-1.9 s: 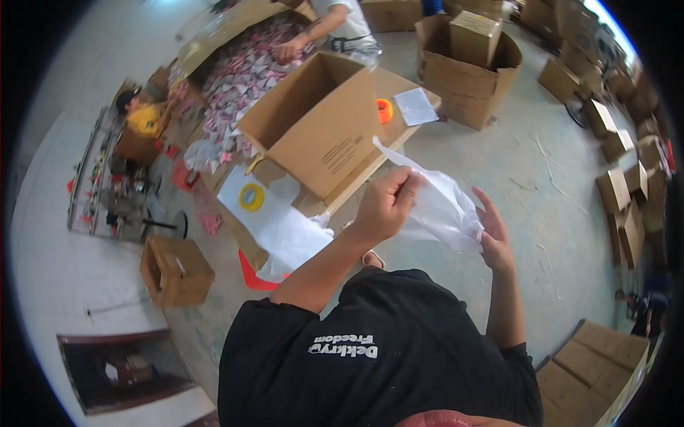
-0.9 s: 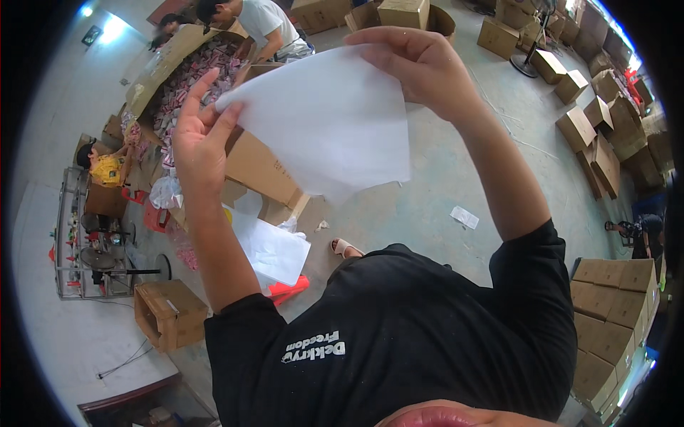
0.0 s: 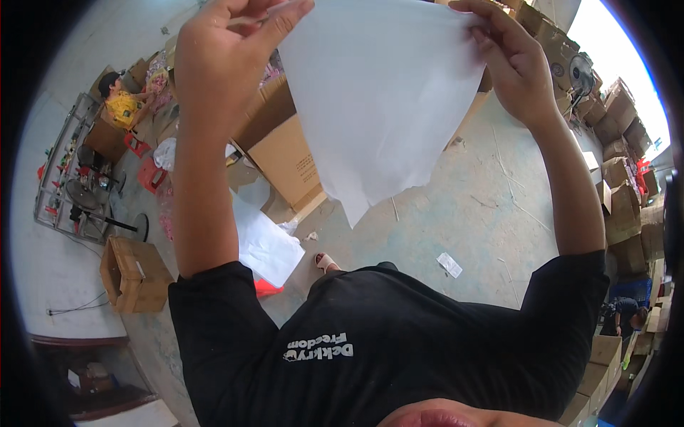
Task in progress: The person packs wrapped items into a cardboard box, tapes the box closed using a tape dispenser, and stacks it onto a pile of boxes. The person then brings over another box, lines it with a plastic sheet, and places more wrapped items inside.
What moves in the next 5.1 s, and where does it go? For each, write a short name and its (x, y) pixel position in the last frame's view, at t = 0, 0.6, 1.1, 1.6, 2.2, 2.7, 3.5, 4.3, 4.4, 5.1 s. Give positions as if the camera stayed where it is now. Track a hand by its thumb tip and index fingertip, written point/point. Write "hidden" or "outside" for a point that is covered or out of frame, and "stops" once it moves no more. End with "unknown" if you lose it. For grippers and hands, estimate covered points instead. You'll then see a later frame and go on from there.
translucent white liner sheet: (376, 96) (374, 109) (447, 195) (431, 214) (427, 217) (420, 179) (326, 119) (287, 79) (300, 101) (295, 105)
left hand: (304, 9)/(289, 9) (309, 22)/(290, 9) (426, 177)/(433, 165) (431, 192)/(436, 177) (429, 201)/(419, 157) (380, 200)/(377, 194) (291, 157)/(283, 152) (231, 114)/(219, 90) (220, 113)/(211, 95) (292, 134)/(263, 125)
right hand: (480, 38)/(460, 10) (452, 53)/(449, 14) (457, 181)/(455, 115) (451, 196)/(443, 184) (457, 176)/(442, 164) (441, 124)/(435, 113) (325, 49)/(329, 49) (334, 40)/(334, 47) (335, 44)/(336, 51) (317, 72)/(317, 71)

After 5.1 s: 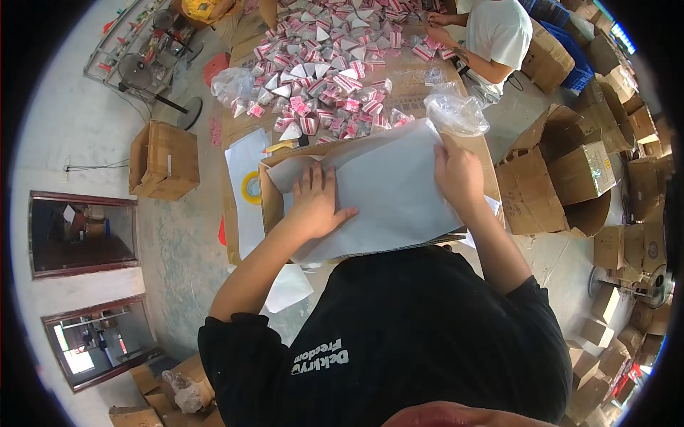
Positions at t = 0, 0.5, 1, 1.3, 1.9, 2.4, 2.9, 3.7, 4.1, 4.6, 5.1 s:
translucent white liner sheet: (374, 192) (378, 196) (361, 199) (367, 208) stops
left hand: (355, 210)/(329, 168) (358, 223)/(330, 176) (368, 236)/(337, 190) (365, 245)/(337, 199) (355, 231)/(336, 183) (362, 243)/(341, 196) (360, 241)/(341, 195) (279, 206)/(261, 193) (275, 199)/(266, 192) (270, 205)/(262, 196) (266, 202)/(256, 193)
right hand: (438, 149)/(440, 141) (413, 175)/(428, 137) (384, 229)/(378, 172) (391, 234)/(389, 177) (372, 232)/(381, 182) (378, 230)/(393, 183) (375, 229)/(390, 185) (415, 131)/(419, 117) (403, 134)/(410, 121) (398, 141)/(408, 125) (395, 130)/(406, 121)

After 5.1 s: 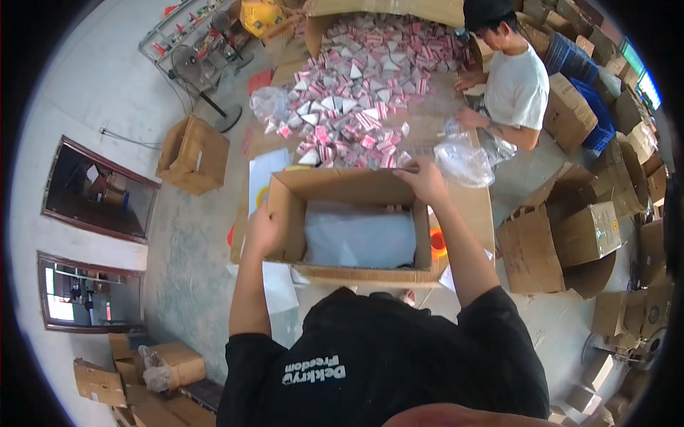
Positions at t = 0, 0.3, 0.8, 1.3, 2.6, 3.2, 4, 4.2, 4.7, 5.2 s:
brown cardboard packing box: (351, 224) (357, 225) (345, 237) (350, 248) (344, 238) (344, 238) (339, 251) (344, 254) (339, 256) (354, 273)
bunch of wrapped pink cake-slice toys: hidden hidden (311, 168) (339, 186) (252, 113) (321, 197) (316, 231) (318, 234) (321, 248) (321, 248)
bunch of wrapped pink cake-slice toys: hidden hidden hidden (371, 156) (371, 156) (353, 162) (379, 128) (373, 113) (361, 249) (359, 241)
left hand: (273, 212)/(268, 202) (281, 218)/(276, 207) (288, 218)/(282, 206) (325, 188)/(326, 180) (208, 79)/(214, 67) (287, 228)/(308, 221) (314, 263)/(309, 243) (325, 273)/(322, 254) (334, 295)/(321, 298) (327, 324)/(318, 320)
right hand: (396, 171)/(409, 165) (411, 173)/(420, 163) (428, 195)/(438, 187) (434, 202)/(463, 186) (439, 171)/(433, 182) (357, 174)/(359, 166) (359, 97)/(373, 105) (366, 73)/(380, 83) (373, 238)/(381, 237) (407, 164)/(409, 144)

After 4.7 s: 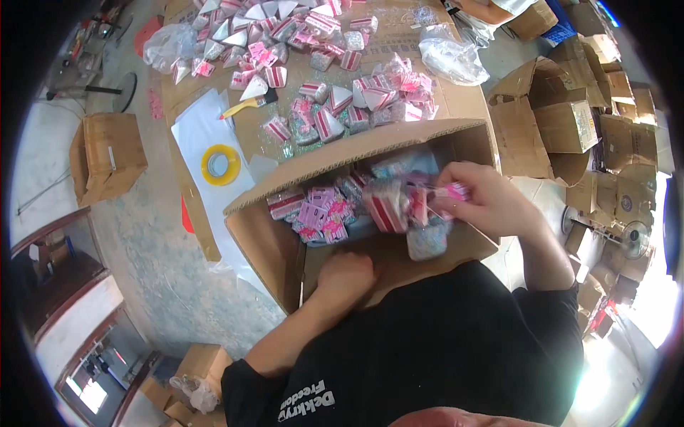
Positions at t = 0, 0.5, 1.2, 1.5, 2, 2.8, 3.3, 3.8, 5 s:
brown cardboard packing box: (361, 213) (377, 222) (373, 215) (375, 215) (374, 213) (374, 213) (374, 213) (374, 213) (356, 201)
bunch of wrapped pink cake-slice toys: (415, 211) (407, 200) (396, 185) (391, 178) (391, 178) (391, 178) (391, 178) (391, 178) hidden
bunch of wrapped pink cake-slice toys: (406, 83) (413, 82) (404, 38) (460, 16) (424, 204) (402, 217) (400, 209) (405, 195) hidden
bunch of wrapped pink cake-slice toys: (310, 117) (310, 117) (310, 117) (310, 117) (310, 117) (312, 99) (270, 36) hidden (369, 187)
left hand: (379, 267)/(361, 274) (378, 296)/(363, 295) (413, 310)/(405, 264) (417, 299)/(411, 259) (280, 137)/(300, 152) (309, 89)/(304, 66) (185, 8)/outside unknown
right hand: (444, 204)/(445, 194) (411, 67)/(406, 41) (425, 18)/(425, 15) outside (453, 202)/(447, 185) (435, 200)/(435, 184) (434, 198)/(433, 184) (424, 202)/(423, 189) (396, 247)/(400, 170)

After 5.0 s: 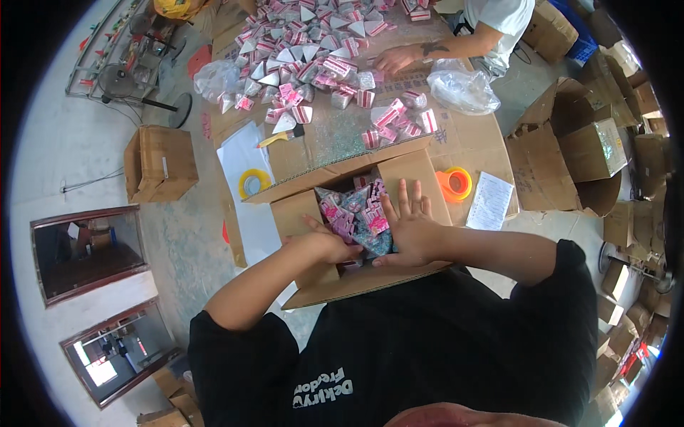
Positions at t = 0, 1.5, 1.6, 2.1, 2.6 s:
brown cardboard packing box: (353, 222) (352, 217) (357, 214) (357, 211) (368, 213)
left hand: (359, 250)/(338, 238) (351, 225)/(303, 194) (354, 227)/(305, 200) (303, 210)/(268, 197) (288, 209)/(273, 206)
right hand: (379, 263)/(388, 195) (360, 177)/(353, 170) (337, 155)/(345, 136) (373, 227)/(376, 177) (417, 190)/(432, 186)

